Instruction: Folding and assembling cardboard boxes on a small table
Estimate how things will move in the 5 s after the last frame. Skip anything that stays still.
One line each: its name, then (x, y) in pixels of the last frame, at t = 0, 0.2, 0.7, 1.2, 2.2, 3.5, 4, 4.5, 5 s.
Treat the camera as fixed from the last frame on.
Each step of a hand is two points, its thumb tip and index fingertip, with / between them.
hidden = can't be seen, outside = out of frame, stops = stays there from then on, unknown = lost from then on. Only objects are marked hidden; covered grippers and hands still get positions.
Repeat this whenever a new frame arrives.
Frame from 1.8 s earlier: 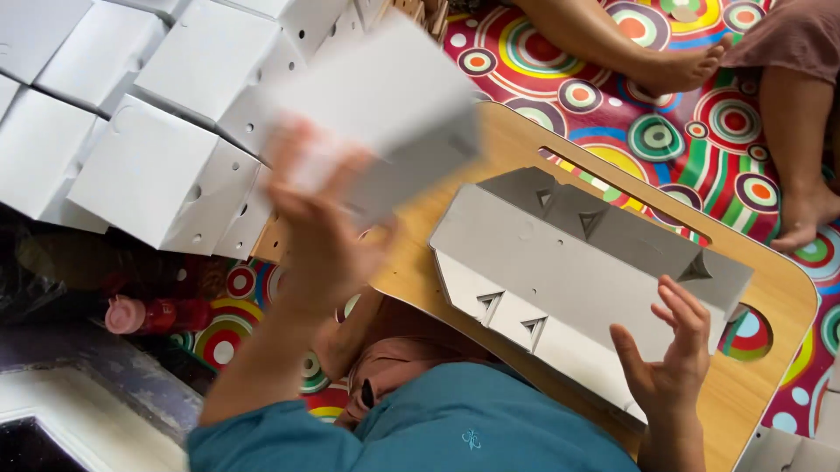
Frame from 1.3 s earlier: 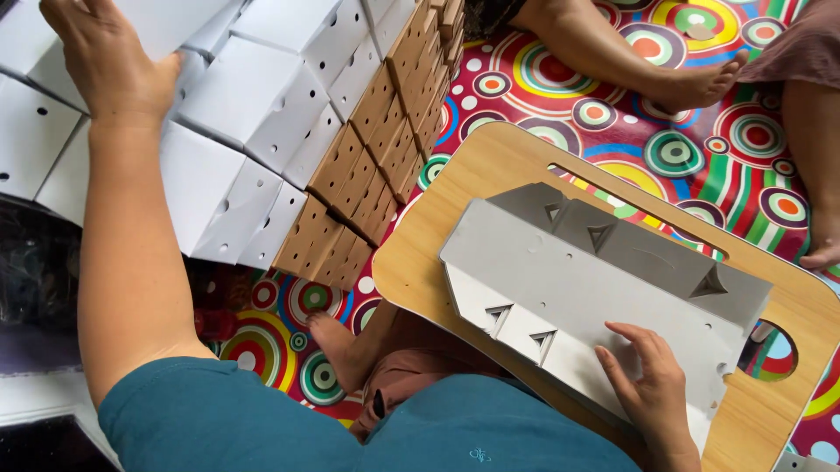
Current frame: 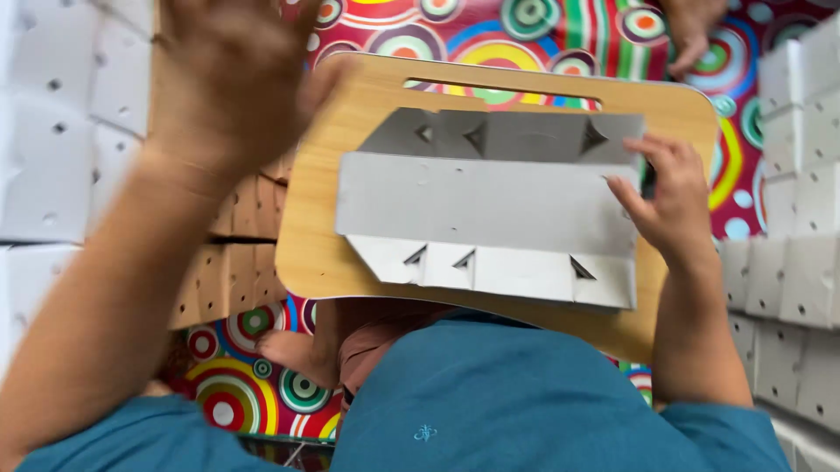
white die-cut cardboard box: (488, 203) (488, 203) (503, 206) (489, 218) (475, 217) (502, 202) (495, 189) (491, 174) (505, 168)
left hand: (349, 55)/outside (511, 150)/(525, 96) (508, 150)/(509, 117) (516, 168)/(514, 176) (517, 159)/(523, 153) (502, 290)/(521, 217) (503, 217)/(504, 226) (511, 236)/(515, 207) (473, 172)/(472, 161)
right hand: (612, 178)/(628, 144) (606, 156)/(641, 109) (608, 147)/(638, 108) (617, 154)/(628, 151) (553, 133)/(533, 129) (586, 224)/(603, 221) (567, 214)/(585, 221) (545, 232)/(543, 233) (581, 206)/(581, 199)

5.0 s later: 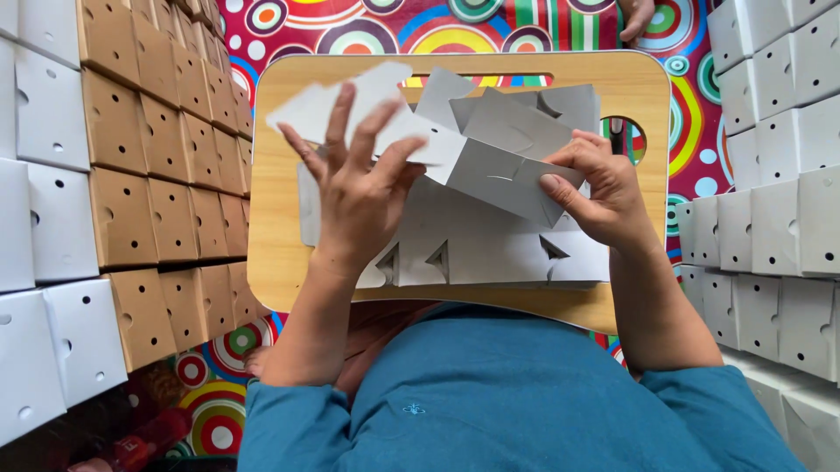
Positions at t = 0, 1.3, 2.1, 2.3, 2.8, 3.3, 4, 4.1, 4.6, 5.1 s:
white die-cut cardboard box: (459, 151) (504, 130) (494, 128) (495, 138) (507, 136) (485, 125) (507, 161) (509, 169) stops
left hand: (427, 158)/(425, 147) (510, 207)/(505, 137) (504, 196)/(494, 133) (480, 191)/(468, 119) (503, 193)/(502, 145) (421, 163)/(399, 135) (494, 242)/(477, 159) (487, 244)/(471, 163) (482, 257)/(477, 176) (492, 259)/(490, 183)
right hand: (544, 181)/(544, 173) (536, 169)/(533, 157) (512, 171)/(511, 163) (512, 163)/(511, 157) (510, 165)/(512, 165) (604, 235)/(710, 102) (543, 225)/(539, 138) (544, 189)/(552, 138) (523, 176)/(554, 146) (526, 178)/(536, 165)

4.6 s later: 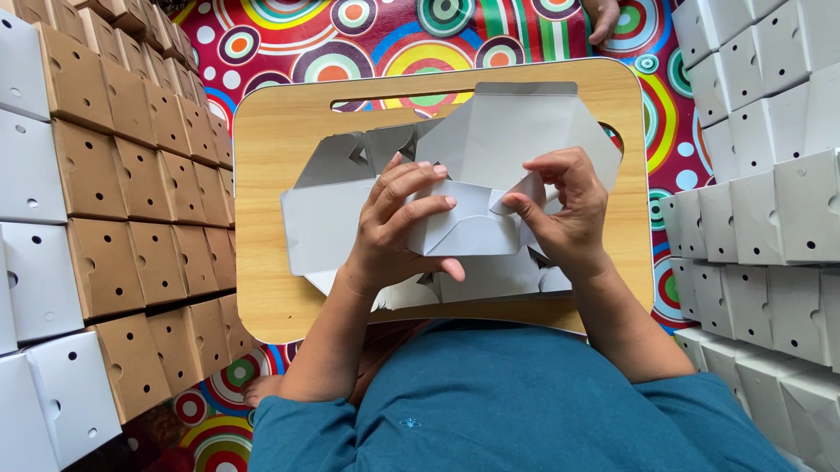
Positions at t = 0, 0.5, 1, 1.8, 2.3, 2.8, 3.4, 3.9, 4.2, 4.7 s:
white die-cut cardboard box: (486, 197) (488, 196) (488, 203) (471, 198) (466, 193) (460, 211) (476, 206) (477, 207) (471, 207) (464, 206)
left hand: (470, 280)/(457, 202) (480, 282)/(470, 208) (477, 292)/(473, 218) (486, 241)/(435, 182) (490, 250)/(387, 182) (491, 287)/(405, 178) (508, 281)/(463, 194) (508, 276)/(460, 196) (506, 274)/(452, 195) (490, 252)/(428, 167)
right hand: (504, 195)/(532, 162) (507, 196)/(516, 183) (523, 232)/(519, 183) (509, 191)/(530, 141) (529, 244)/(552, 157) (506, 236)/(509, 185) (506, 199)/(481, 190) (531, 186)/(501, 200) (524, 232)/(485, 212) (519, 211)/(494, 165)

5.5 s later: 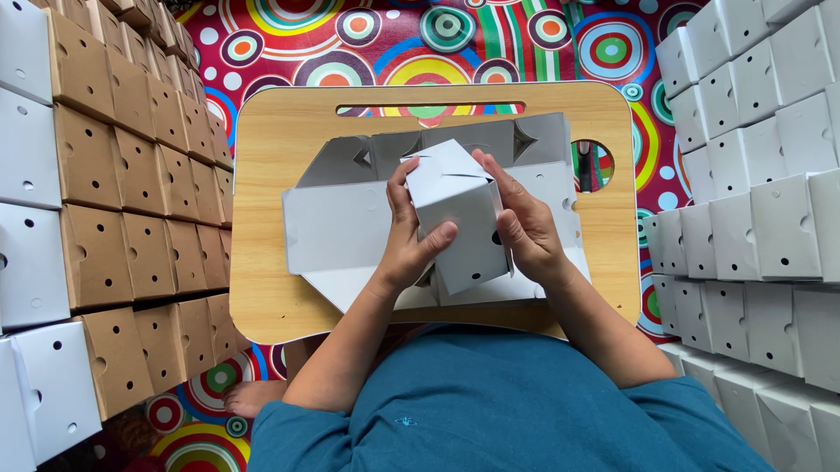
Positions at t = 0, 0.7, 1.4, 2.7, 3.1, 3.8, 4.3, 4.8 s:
white die-cut cardboard box: (457, 214) (454, 210) (468, 208) outside outside outside hidden hidden
left hand: (457, 228)/(417, 159) (444, 202)/(405, 157) (452, 242)/(445, 202) outside outside outside (426, 176)/(426, 149) (463, 163)/(461, 127)
right hand: (503, 214)/(487, 158) (466, 245)/(490, 156) (491, 255)/(487, 172) (474, 246)/(475, 208) (473, 252)/(469, 225) (475, 254)/(470, 230) (547, 187)/(557, 147) (535, 148)/(555, 108)

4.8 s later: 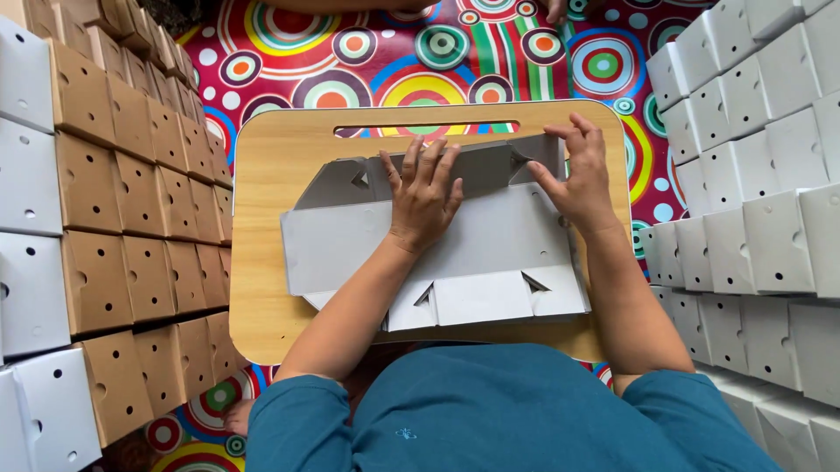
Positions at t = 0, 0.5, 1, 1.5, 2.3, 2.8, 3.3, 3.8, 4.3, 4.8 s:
white die-cut cardboard box: (440, 236) (436, 242) (434, 244) (431, 246) (430, 245) (436, 234) (436, 221) (430, 216) (429, 213) (448, 209)
left hand: (459, 181)/(456, 147) (470, 200)/(466, 203) (468, 195)/(466, 198) (464, 187)/(465, 187) (454, 181)/(469, 173) (481, 306)/(486, 230) (454, 241)/(458, 241) (463, 262)/(463, 243) (409, 229)/(406, 239) (441, 201)/(441, 213)
right hand: (529, 166)/(548, 128) (531, 162)/(543, 131) (544, 168)/(550, 147) (492, 181)/(480, 180) (512, 190)/(489, 157) (539, 250)/(542, 247) (515, 233)/(534, 235) (499, 254)/(508, 254) (516, 229)/(515, 228) (510, 234)/(507, 232)

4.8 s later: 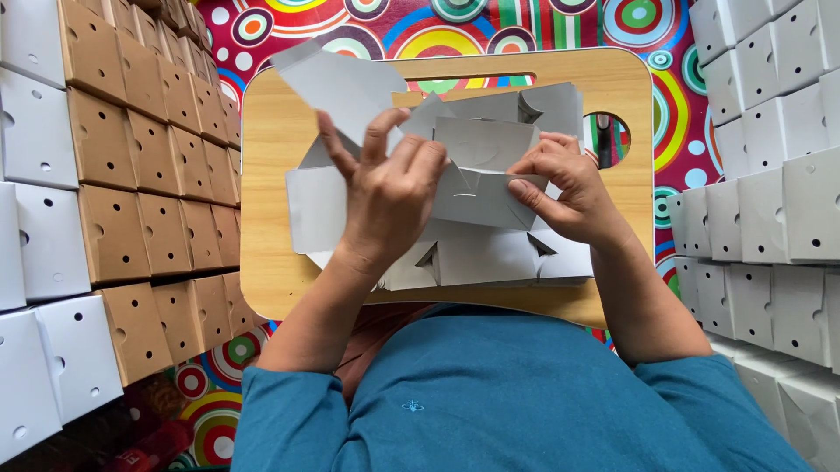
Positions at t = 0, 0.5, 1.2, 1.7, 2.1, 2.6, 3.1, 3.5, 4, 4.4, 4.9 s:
white die-cut cardboard box: (446, 160) (450, 146) (464, 143) (477, 144) (464, 142) (487, 141) (497, 159) (472, 166) (477, 159) (471, 170) (485, 192)
left hand: (435, 148)/(435, 161) (451, 145)/(447, 157) (470, 170)/(449, 142) (485, 185)/(475, 153) (494, 201)/(456, 136) (501, 223)/(494, 148) (445, 233)/(444, 164) (492, 253)/(451, 140) (467, 216)/(443, 170) (447, 192)/(461, 169) (443, 173)/(438, 161)
right hand: (510, 186)/(508, 186) (506, 170)/(495, 140) (486, 157)/(485, 152) (485, 161)/(486, 161) (492, 150)/(497, 144) (511, 160)/(514, 158) (562, 185)/(585, 116) (466, 244)/(479, 137) (496, 160)/(518, 131) (475, 188)/(483, 166) (539, 219)/(578, 184)

